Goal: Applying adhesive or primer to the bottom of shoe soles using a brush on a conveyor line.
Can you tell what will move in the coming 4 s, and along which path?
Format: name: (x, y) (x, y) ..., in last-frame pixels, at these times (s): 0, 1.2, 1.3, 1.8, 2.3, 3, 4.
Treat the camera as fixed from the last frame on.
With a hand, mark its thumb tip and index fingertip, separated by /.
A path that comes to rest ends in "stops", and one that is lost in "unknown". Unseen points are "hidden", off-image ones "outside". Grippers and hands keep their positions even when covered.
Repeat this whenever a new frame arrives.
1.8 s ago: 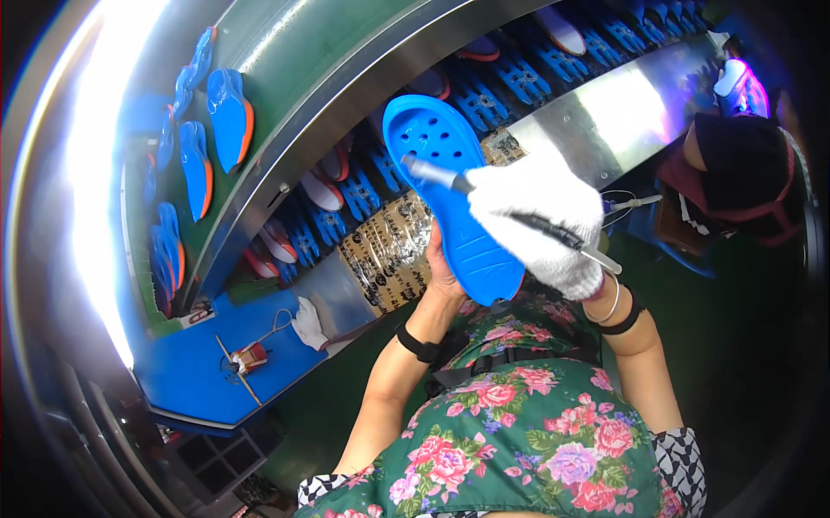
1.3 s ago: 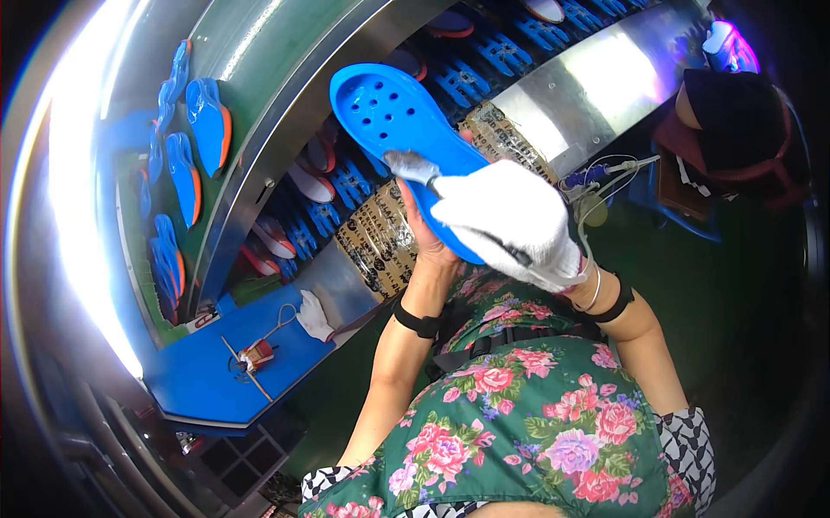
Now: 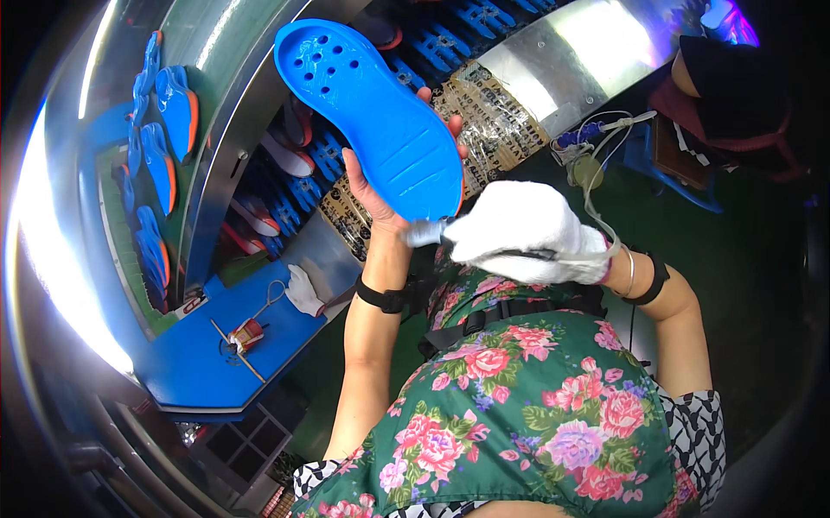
black-handled glue brush: (447, 232) (457, 192) (457, 141) (503, 110) (480, 147) (510, 148) (415, 124)
blue sole with orange edge: (376, 123) (416, 117) (424, 124) (268, 143) (176, 70) stops
blue sole with orange edge: hidden hidden hidden hidden hidden outside (402, 154)
left hand: (325, 153)/(416, 88) (350, 123)/(441, 102) (368, 133)/(445, 113) (224, 244)/(300, 97) (211, 43)/(263, 8) outside (324, 186)/(384, 127)
right hand: (478, 254)/(465, 246) (483, 200)/(478, 187) (487, 153)/(477, 135) (537, 120)/(535, 98) (499, 150)/(490, 133) (526, 154)/(521, 141) (452, 147)/(443, 119)

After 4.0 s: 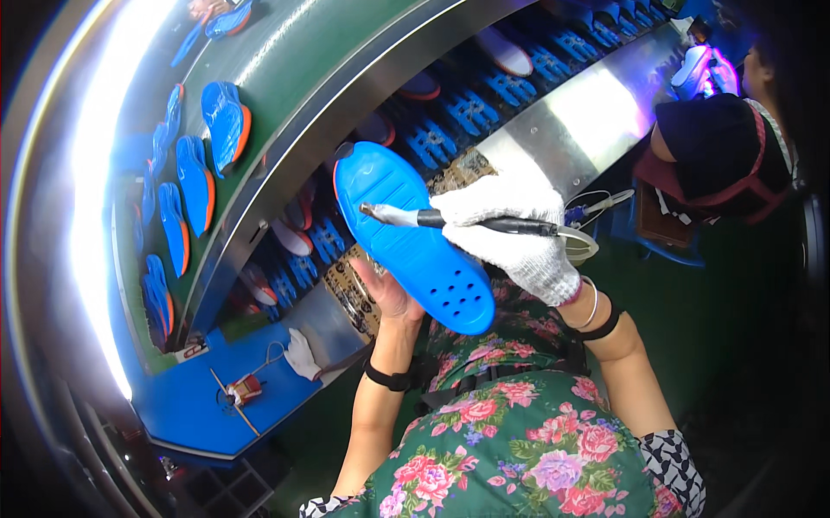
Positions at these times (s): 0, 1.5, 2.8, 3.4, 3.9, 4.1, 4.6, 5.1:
black-handled glue brush: (429, 218) (421, 231) (443, 284) (450, 280) (448, 290) (456, 295) (471, 229) (460, 218)
blue sole with orange edge: (412, 240) (403, 224) (382, 214) (403, 206) (433, 208) (427, 212) (446, 229) (429, 211)
left hand: (346, 261)/(398, 214) (348, 247)/(395, 211) (323, 246)/(407, 194) (336, 188)/(431, 180) (360, 175)/(448, 177) (367, 179)/(446, 179) (441, 229)/(465, 224) (375, 244)/(443, 203)
right hand: (456, 236)/(450, 215) (451, 271)/(436, 256) (462, 313)/(455, 306) (474, 308)/(460, 301) (476, 304)/(466, 300) (477, 293)/(466, 281) (492, 240)/(487, 229) (480, 237)/(479, 224)

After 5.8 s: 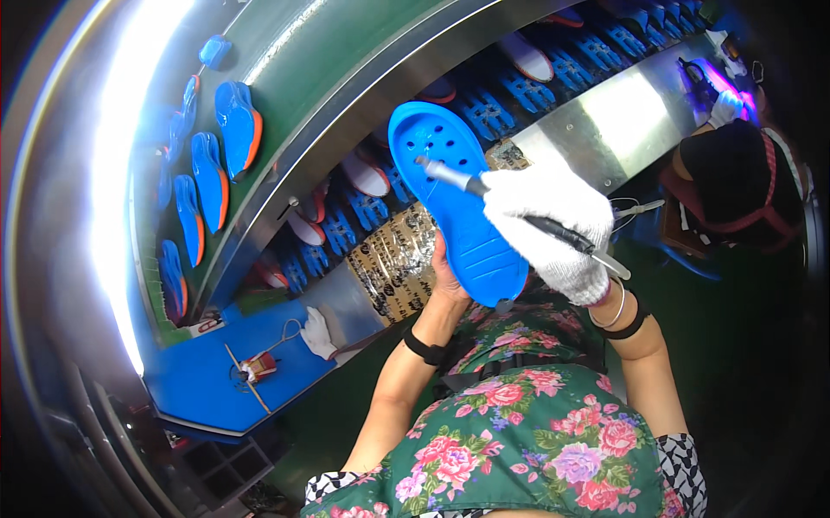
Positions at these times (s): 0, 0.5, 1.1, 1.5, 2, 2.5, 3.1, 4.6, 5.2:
black-handled glue brush: (476, 186) (462, 218) (473, 256) (479, 271) (480, 258) (477, 295) (499, 155) (544, 215) (500, 175)
blue sole with orange edge: (456, 205) (444, 172) (435, 169) (436, 172) (461, 179) (467, 180) (473, 194) (258, 87) (258, 87)
blue sole with orange edge: hidden hidden hidden hidden hidden hidden hidden (372, 19) (455, 192)
left hand: (430, 230)/(476, 197) (407, 202)/(478, 159) (380, 191)/(462, 142) (371, 196)/(451, 146) (396, 177)/(474, 161) (404, 175)/(484, 161) (424, 206)/(490, 191) (344, 62)/(335, 72) (446, 239)/(464, 175)
right hand: (504, 223)/(496, 197) (479, 260)/(467, 245) (489, 287)/(476, 279) (502, 285)/(499, 278) (505, 284)/(495, 277) (504, 311)/(497, 307) (517, 189)/(503, 176) (555, 223)/(548, 207) (530, 195)/(518, 167)

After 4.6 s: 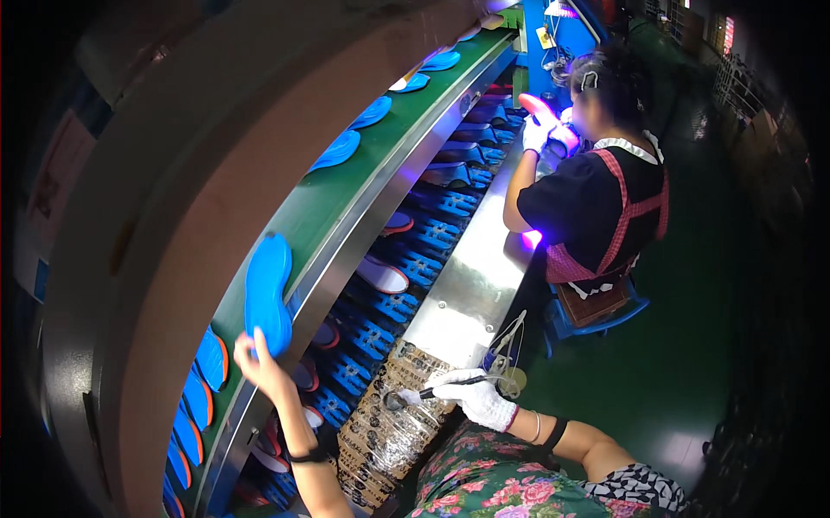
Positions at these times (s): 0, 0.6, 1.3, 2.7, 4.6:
black-handled glue brush: (429, 392) (361, 391) (348, 417) (379, 446) (408, 464)
blue sole with orange edge: (267, 295) (357, 404) (372, 405) (348, 414) (388, 404)
left hand: (260, 333)/(256, 339) (358, 436)/(364, 389) (338, 432)/(368, 395) (312, 440)/(367, 394) (334, 388)/(390, 381)
right hand: (440, 393)/(431, 385) (383, 396)/(369, 383) (389, 436)/(363, 428) (400, 449)/(391, 444) (427, 462)/(418, 462)

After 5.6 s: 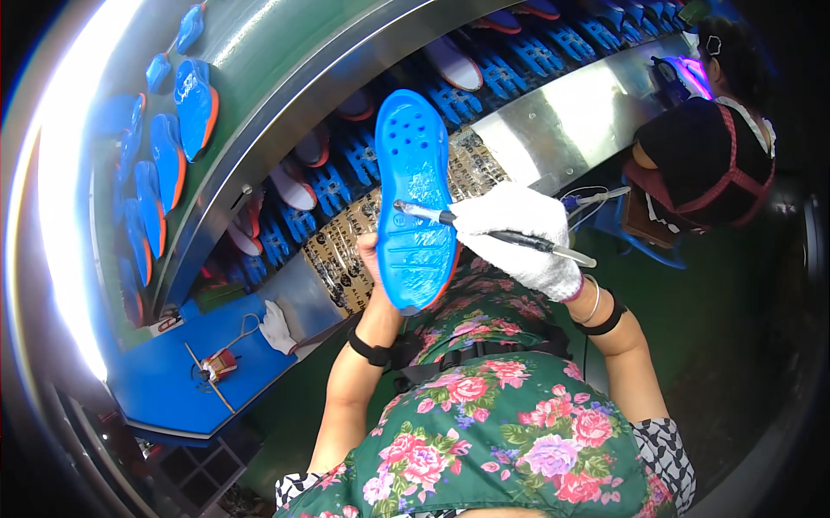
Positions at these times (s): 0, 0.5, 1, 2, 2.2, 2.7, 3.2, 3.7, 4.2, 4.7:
black-handled glue brush: (447, 218) (428, 138) (427, 176) (421, 237) (431, 229) (432, 271) (443, 244) (439, 272) (447, 255) (502, 111)
blue sole with orange edge: (415, 201) (427, 201) (409, 200) (383, 167) (374, 166) (392, 165) (426, 169) (437, 173) (423, 162) (449, 183)
left hand: (355, 229)/(419, 197) (387, 223)/(443, 194) (388, 225)/(428, 195) (340, 195)/(426, 156) (329, 191)/(412, 146) (336, 183)/(423, 150) (363, 170)/(439, 154) (377, 162)/(446, 155) (363, 152)/(446, 148) (402, 169)/(471, 170)
right hand: (470, 235)/(465, 221) (464, 202)/(446, 177) (454, 229)/(434, 205) (445, 269)/(435, 258) (455, 257)/(447, 244) (460, 285)/(449, 276) (470, 264)/(462, 256) (463, 300)/(448, 295) (472, 266)/(473, 256) (519, 141)/(515, 124)

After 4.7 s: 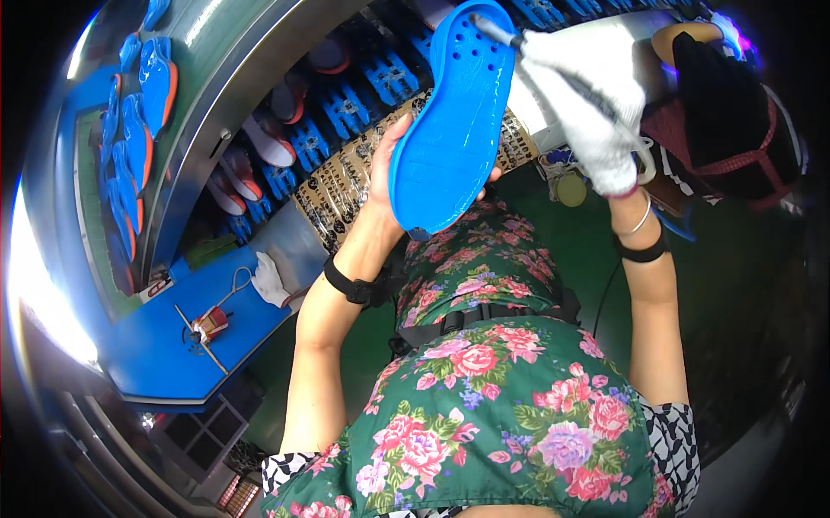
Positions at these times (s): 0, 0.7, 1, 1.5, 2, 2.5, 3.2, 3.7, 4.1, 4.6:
black-handled glue brush: (519, 43) (448, 211) (448, 240) (526, 187) (475, 178) (500, 169) (518, 156) (494, 130) (406, 130) (364, 119)
blue sole with orange edge: (451, 123) (455, 118) (451, 115) (373, 100) (155, 56) stops
blue sole with orange edge: hidden hidden hidden hidden hidden hidden outside (390, 128) (403, 155) (397, 138)
left hand: (396, 107)/(478, 110) (365, 91)/(436, 89) (361, 96)/(439, 97) (290, 123)/(409, 73) (177, 106)/(216, 29) unknown
right hand: (538, 79)/(534, 58) (482, 247)/(472, 236) (480, 255)/(479, 247) (550, 195)/(553, 177) (496, 178)/(486, 163) (519, 174)/(515, 159) (535, 162)/(531, 150) (530, 148)/(511, 117) (440, 156)/(437, 135) (397, 201)/(373, 167)

